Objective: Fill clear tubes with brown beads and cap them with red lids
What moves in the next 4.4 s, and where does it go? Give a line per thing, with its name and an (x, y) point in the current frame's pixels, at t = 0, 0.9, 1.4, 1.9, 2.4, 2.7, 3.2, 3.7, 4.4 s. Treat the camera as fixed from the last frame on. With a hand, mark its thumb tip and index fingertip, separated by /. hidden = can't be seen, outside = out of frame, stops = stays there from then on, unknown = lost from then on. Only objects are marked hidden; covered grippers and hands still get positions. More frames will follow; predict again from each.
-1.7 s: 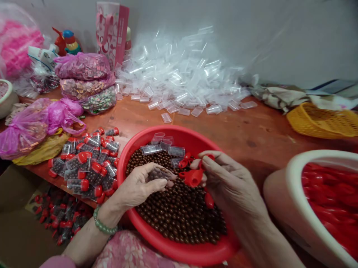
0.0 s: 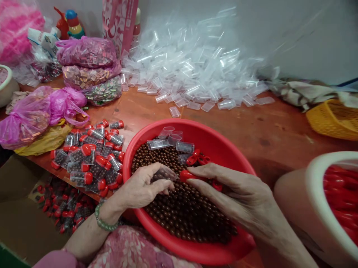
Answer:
clear tube of brown beads: (166, 176) (166, 178) (161, 173) (169, 179) (172, 173) (179, 179) (170, 176) (168, 179) (167, 180)
red lid: (187, 176) (179, 172) (184, 160) (201, 159) (201, 165) (197, 163) (179, 169) (171, 167) (166, 168)
left hand: (173, 183)/(177, 180) (174, 183)/(176, 182) (153, 151)/(178, 169) (182, 190)/(188, 184) (182, 185)/(190, 175) (183, 186)/(195, 175) (182, 184)/(192, 178) (180, 179)/(185, 181) (179, 176)/(183, 184)
right hand: (189, 182)/(186, 175) (182, 179)/(176, 173) (184, 165)/(183, 158) (200, 161)/(204, 152) (201, 168)/(205, 158) (197, 166)/(199, 155) (182, 173)/(180, 165) (175, 177)/(170, 165) (158, 184)/(161, 161)

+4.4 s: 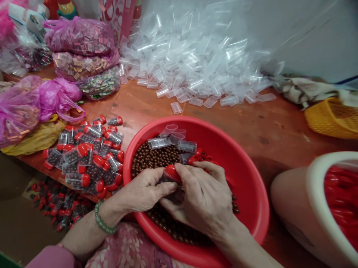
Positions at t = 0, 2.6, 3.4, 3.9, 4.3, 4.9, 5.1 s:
clear tube of brown beads: hidden hidden (199, 163) (190, 151) (184, 149) (177, 146) (174, 144)
right hand: (162, 188)/(167, 166) (166, 181)/(157, 182) (187, 176)/(178, 159) (182, 158)/(177, 148) (180, 158)/(171, 148) (180, 157)/(172, 144) (183, 157)/(174, 143)

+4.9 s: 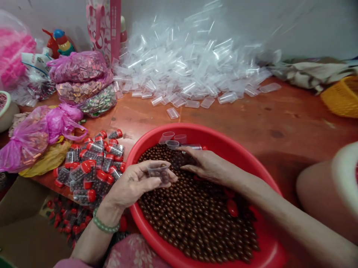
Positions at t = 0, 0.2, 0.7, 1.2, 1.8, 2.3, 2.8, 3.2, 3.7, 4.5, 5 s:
clear tube of brown beads: (159, 175) (159, 176) (153, 174) (154, 173) (154, 171) (159, 180) (161, 177) (158, 174) (158, 174) (160, 181) (162, 182)
red lid: hidden hidden hidden hidden hidden (203, 168) (199, 174) (174, 174) (173, 173) (163, 169) (164, 171)
left hand: (165, 184)/(173, 167) (168, 188)/(175, 172) (161, 186)/(164, 166) (162, 178)/(167, 167) (160, 179)/(168, 168) (171, 187)/(176, 179) (173, 195)/(172, 169) (174, 186)/(170, 168) (173, 184)/(176, 173) (174, 192)/(181, 185) (173, 190)/(176, 190)
right hand: (183, 164)/(173, 152) (185, 164)/(174, 151) (174, 192)/(171, 192) (176, 166)/(168, 164) (187, 156)/(173, 151) (217, 179)/(205, 179) (211, 175)/(206, 168) (196, 186)/(189, 184) (177, 177)/(172, 168) (167, 175)/(158, 164) (167, 174)/(162, 168)

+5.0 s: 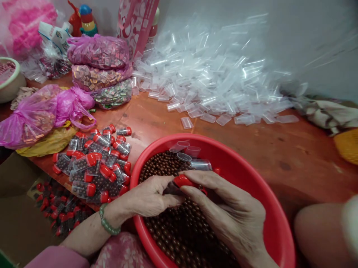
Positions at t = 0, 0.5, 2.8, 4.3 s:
red lid: (183, 181) (188, 175) hidden hidden
clear tube of brown beads: (184, 162) (184, 162) (186, 161) (185, 173)
right hand: (185, 185)/(183, 178) (185, 180)/(189, 173) (187, 166)/(189, 161) (224, 188)/(219, 184)

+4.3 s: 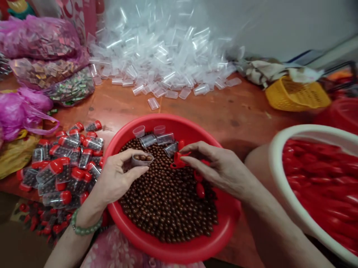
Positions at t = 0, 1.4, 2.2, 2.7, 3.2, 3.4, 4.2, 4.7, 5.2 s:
clear tube of brown beads: (142, 160) (134, 171) (140, 167) (138, 169) (136, 172) (136, 171) (135, 165) (135, 167) (136, 164)
red lid: (179, 159) (171, 158) (157, 155) (147, 158) (141, 156) (141, 156) (142, 154) (144, 158) (155, 155)
left hand: (149, 169)/(152, 159) (152, 180)/(151, 167) (153, 183)/(155, 167) (148, 184)/(154, 168) (136, 189)/(151, 172) (136, 188)/(149, 174) (147, 175)/(148, 172) (144, 175)/(149, 173) (144, 173)/(151, 165)
right hand: (182, 162)/(179, 159) (174, 154)/(165, 145) (163, 158)/(160, 144) (153, 162)/(145, 153) (148, 160)/(139, 152) (148, 160)/(140, 154) (145, 159)/(142, 151) (150, 163)/(143, 157) (160, 161)/(153, 154)

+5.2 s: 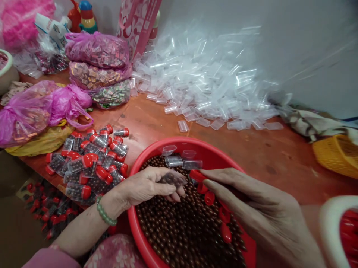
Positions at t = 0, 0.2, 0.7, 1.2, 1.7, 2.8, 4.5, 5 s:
clear tube of brown beads: (173, 179) (173, 181) (168, 179) (163, 183) (166, 188) (165, 193) (124, 240) hidden
red lid: (197, 176) (183, 173) (175, 173) (166, 176) (175, 181) (171, 178) (128, 228) hidden
left hand: (186, 191)/(188, 185) (187, 194)/(187, 189) (185, 191)/(187, 187) (180, 176)/(181, 191) (174, 165)/(177, 188) (163, 156)/(192, 194) (132, 206)/(141, 238) (72, 220)/(77, 212)
right hand: (203, 185)/(196, 175) (191, 180)/(187, 171) (181, 182)/(177, 174) (173, 190)/(168, 183) (188, 181)/(194, 168) (160, 193)/(165, 167) (154, 241)/(146, 207) (177, 163)/(168, 157)

